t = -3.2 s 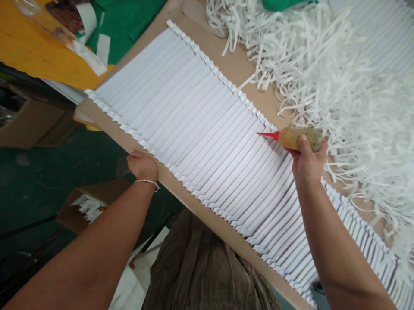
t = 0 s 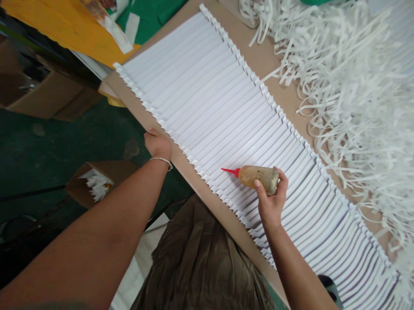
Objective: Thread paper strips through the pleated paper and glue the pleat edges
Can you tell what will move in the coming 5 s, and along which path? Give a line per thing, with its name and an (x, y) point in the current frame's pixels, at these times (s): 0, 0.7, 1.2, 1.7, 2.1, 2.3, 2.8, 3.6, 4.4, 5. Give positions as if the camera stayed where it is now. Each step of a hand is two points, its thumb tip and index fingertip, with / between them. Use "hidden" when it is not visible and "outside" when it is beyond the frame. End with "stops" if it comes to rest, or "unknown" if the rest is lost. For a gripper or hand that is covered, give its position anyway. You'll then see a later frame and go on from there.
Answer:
glue bottle with red nozzle: (256, 178) (318, 135) (310, 122) (288, 142) (263, 162) (253, 168) (265, 174) (307, 116) (265, 153) (238, 177)
right hand: (256, 183)/(274, 170) (326, 134)/(339, 133) (318, 119)/(328, 120) (293, 142)/(307, 137) (264, 166)/(282, 155) (253, 173)/(272, 160) (247, 188)/(273, 170) (313, 113)/(325, 115) (268, 155)/(284, 149) (230, 186)/(251, 166)

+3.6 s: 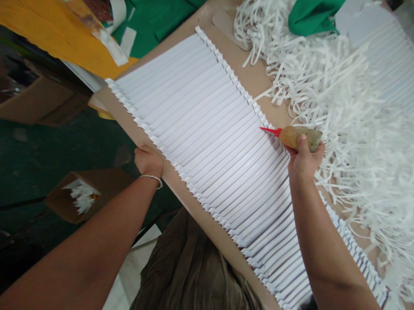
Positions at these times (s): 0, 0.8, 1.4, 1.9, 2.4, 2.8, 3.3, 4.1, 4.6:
glue bottle with red nozzle: (298, 138) (258, 174) (231, 200) (301, 139) (291, 135) (273, 153) (242, 177) (297, 142) (290, 127)
right hand: (304, 136)/(314, 137) (261, 177)/(276, 169) (223, 210)/(244, 189) (310, 136)/(317, 137) (297, 132)/(310, 131) (277, 153)/(291, 148) (242, 181)/(260, 170) (301, 145)/(317, 141) (297, 124)/(307, 125)

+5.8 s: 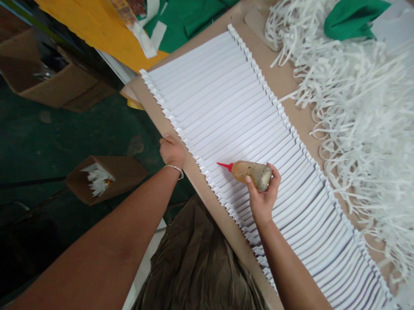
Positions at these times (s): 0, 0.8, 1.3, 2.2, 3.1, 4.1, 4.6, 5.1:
glue bottle with red nozzle: (250, 174) (317, 129) (304, 130) (251, 162) (300, 159) (306, 116) (288, 129) (261, 149)
left hand: (166, 136)/(172, 142) (166, 136)/(171, 142) (165, 136)/(172, 142) (166, 136)/(172, 142) (148, 123)/(159, 130) (141, 104)/(149, 112) stops
right hand: (248, 178)/(268, 166) (326, 126)/(335, 129) (312, 128)/(324, 128) (250, 166)/(269, 154) (325, 164)/(311, 157) (314, 109)/(324, 115) (293, 125)/(306, 129) (263, 148)/(279, 146)

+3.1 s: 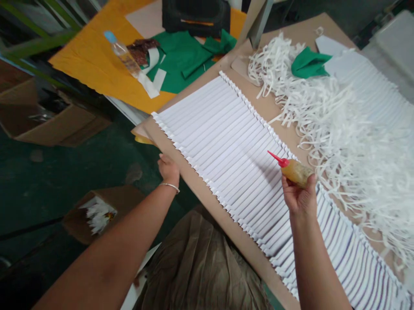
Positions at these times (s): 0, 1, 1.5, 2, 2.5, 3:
glue bottle with red nozzle: (296, 171) (293, 135) (281, 148) (263, 166) (243, 180) (296, 146)
left hand: (161, 155)/(169, 158) (154, 139)/(159, 144) stops
right hand: (315, 174)/(303, 168) (298, 131)/(306, 133) (285, 145)/(295, 146) (265, 166)/(277, 162) (243, 182)/(257, 170) (302, 140)/(311, 140)

